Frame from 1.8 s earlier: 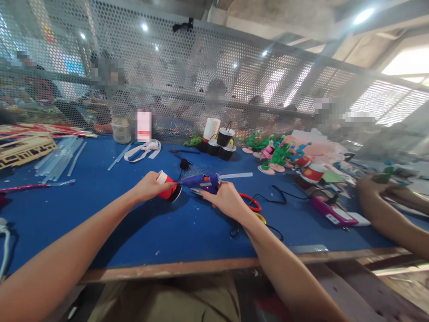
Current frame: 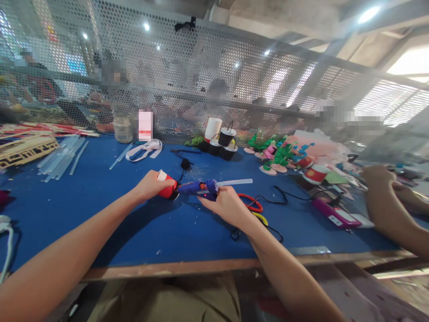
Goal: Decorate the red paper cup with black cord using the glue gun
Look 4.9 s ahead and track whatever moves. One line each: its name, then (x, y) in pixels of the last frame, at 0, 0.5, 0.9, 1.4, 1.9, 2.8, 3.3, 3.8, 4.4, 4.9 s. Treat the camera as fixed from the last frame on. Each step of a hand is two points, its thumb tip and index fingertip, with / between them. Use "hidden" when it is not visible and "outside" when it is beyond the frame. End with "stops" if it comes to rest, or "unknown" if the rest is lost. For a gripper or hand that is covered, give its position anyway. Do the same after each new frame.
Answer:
red paper cup: (168, 186) (170, 187) (170, 188) (170, 187) (169, 185) (176, 187) (177, 189) stops
blue hot glue gun: (201, 188) (205, 183) (202, 180) (203, 181) (217, 163) (226, 179) stops
left hand: (175, 182)/(169, 188) (177, 183)/(168, 189) (177, 184)/(167, 189) (177, 184)/(166, 189) (175, 180)/(166, 186) (182, 186)/(173, 192) (185, 187)/(174, 193) (185, 188)/(176, 192) (186, 190)/(177, 193) (185, 191)/(177, 194)
right hand: (201, 196)/(209, 204) (202, 191)/(209, 200) (200, 188)/(206, 197) (201, 190)/(207, 198) (214, 172)/(219, 175) (183, 167)/(176, 184) (186, 174)/(189, 177) (189, 173)/(191, 177) (187, 175)/(190, 180) (186, 177)/(190, 182)

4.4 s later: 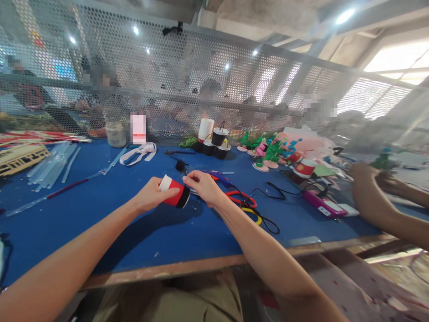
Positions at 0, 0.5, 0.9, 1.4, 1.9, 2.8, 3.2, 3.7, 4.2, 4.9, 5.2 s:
red paper cup: (175, 191) (175, 192) (175, 192) (174, 191) (165, 182) (170, 180) (166, 185) (171, 193) (170, 191) (166, 189) (165, 190)
blue hot glue gun: (220, 178) (220, 178) (220, 178) (220, 178) (220, 178) (220, 178) (220, 178) (220, 178) (220, 178) (208, 165) (198, 181)
left hand: (182, 192)/(173, 195) (181, 193)/(173, 196) (181, 194)/(174, 196) (181, 192)/(175, 193) (171, 172)/(168, 177) (178, 185)/(177, 184) (173, 174)/(171, 180) (182, 187)/(175, 191) (176, 184)/(170, 190) (171, 181)/(165, 188) (170, 182)/(164, 189)
right hand: (182, 177)/(185, 182) (181, 179)/(185, 183) (181, 180)/(186, 182) (179, 180)/(186, 183) (184, 171)/(177, 183) (182, 176)/(189, 182) (181, 181)/(185, 188) (180, 177)/(168, 182) (218, 159)/(217, 165) (204, 174)/(207, 175) (197, 191)/(197, 192)

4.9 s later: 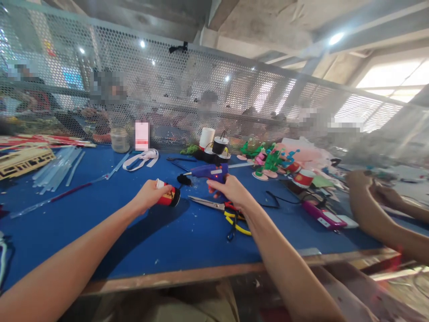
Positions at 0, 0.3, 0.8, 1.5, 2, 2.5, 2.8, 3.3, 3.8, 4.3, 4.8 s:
blue hot glue gun: (211, 173) (201, 188) (199, 195) (198, 197) (199, 191) (198, 188) (200, 191) (199, 194) (198, 196) (199, 194) (200, 189)
right hand: (206, 182)/(209, 183) (199, 198)/(199, 199) (199, 201)/(206, 209) (199, 203)/(204, 208) (200, 199)/(210, 207) (199, 196)/(209, 204) (199, 198)/(210, 206) (200, 203)/(211, 211) (199, 204)/(209, 212) (200, 203)/(210, 210) (200, 197)/(206, 204)

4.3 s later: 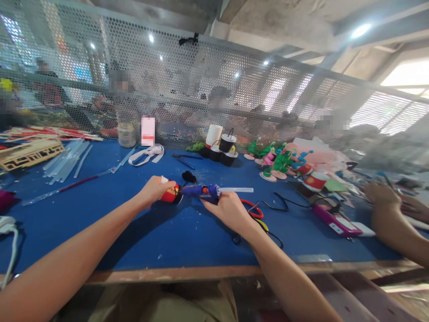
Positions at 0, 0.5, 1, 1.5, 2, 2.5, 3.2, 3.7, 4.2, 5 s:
red paper cup: (171, 192) (173, 192) (174, 192) (174, 191) (175, 190) (177, 190) (176, 191) (179, 196) (176, 192) (179, 192)
blue hot glue gun: (204, 191) (205, 186) (204, 183) (207, 178) (217, 172) (219, 174) (222, 181) stops
left hand: (177, 184)/(171, 190) (181, 185)/(173, 193) (181, 186)/(172, 193) (181, 186)/(171, 192) (180, 186)/(169, 192) (184, 190)/(174, 197) (182, 187)/(173, 194) (187, 195)/(179, 201) (185, 185)/(179, 192) (185, 191)/(182, 196)
right hand: (204, 200)/(214, 208) (204, 194)/(211, 202) (202, 191)/(205, 196) (204, 188)/(207, 191) (220, 173)/(225, 184) (189, 174)/(191, 184) (192, 176)/(190, 188) (182, 176)/(174, 187) (188, 174)/(188, 178) (185, 177)/(187, 184)

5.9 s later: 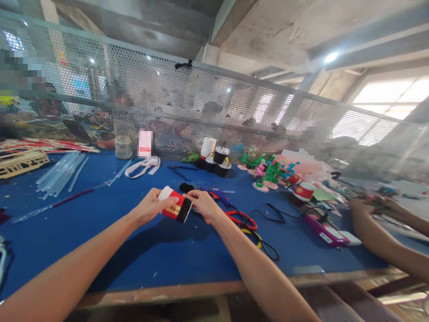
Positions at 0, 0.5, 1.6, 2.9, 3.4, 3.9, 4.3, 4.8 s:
red paper cup: (175, 205) (174, 196) (175, 210) (169, 205) stops
blue hot glue gun: (219, 195) (219, 195) (219, 195) (211, 191) (203, 202) (201, 206) (201, 208) (202, 200)
left hand: (181, 201)/(178, 205) (180, 199)/(179, 202) (185, 202)/(178, 210) (175, 199)/(165, 206) stops
right hand: (181, 196)/(184, 201) (188, 185)/(188, 197) (183, 188)/(169, 195) (204, 199)/(206, 202) (198, 211)/(200, 214) (198, 215)/(208, 222) (198, 216)/(204, 222) (198, 209)/(205, 217)

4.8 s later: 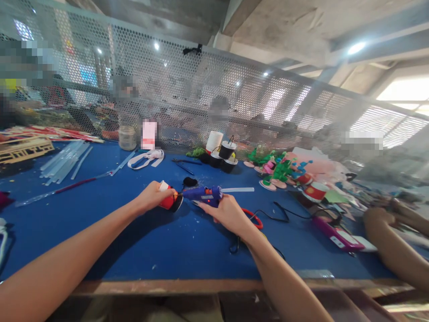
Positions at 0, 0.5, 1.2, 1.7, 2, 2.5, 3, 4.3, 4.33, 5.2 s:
red paper cup: (170, 198) (171, 197) (172, 197) (171, 198) (172, 197) (173, 192) (174, 193) (176, 195) (175, 195) (185, 210)
blue hot glue gun: (205, 194) (204, 191) (206, 190) (205, 198) (207, 193) (218, 177) hidden (226, 192) stops
left hand: (177, 192)/(168, 199) (178, 192)/(169, 199) (179, 192)/(167, 199) (177, 192)/(167, 199) (178, 191)/(167, 198) (179, 189)/(165, 197) (180, 189)/(170, 197) (181, 189)/(172, 198) (180, 188)/(171, 197) (191, 211)/(175, 216)
right hand: (200, 203)/(207, 212) (199, 200)/(206, 209) (200, 201)/(209, 210) (199, 208)/(212, 218) (202, 202)/(209, 210) (217, 180)/(223, 190) (200, 182)/(200, 185) (191, 201)/(194, 201) (191, 204)/(193, 204) (189, 188)/(195, 194)

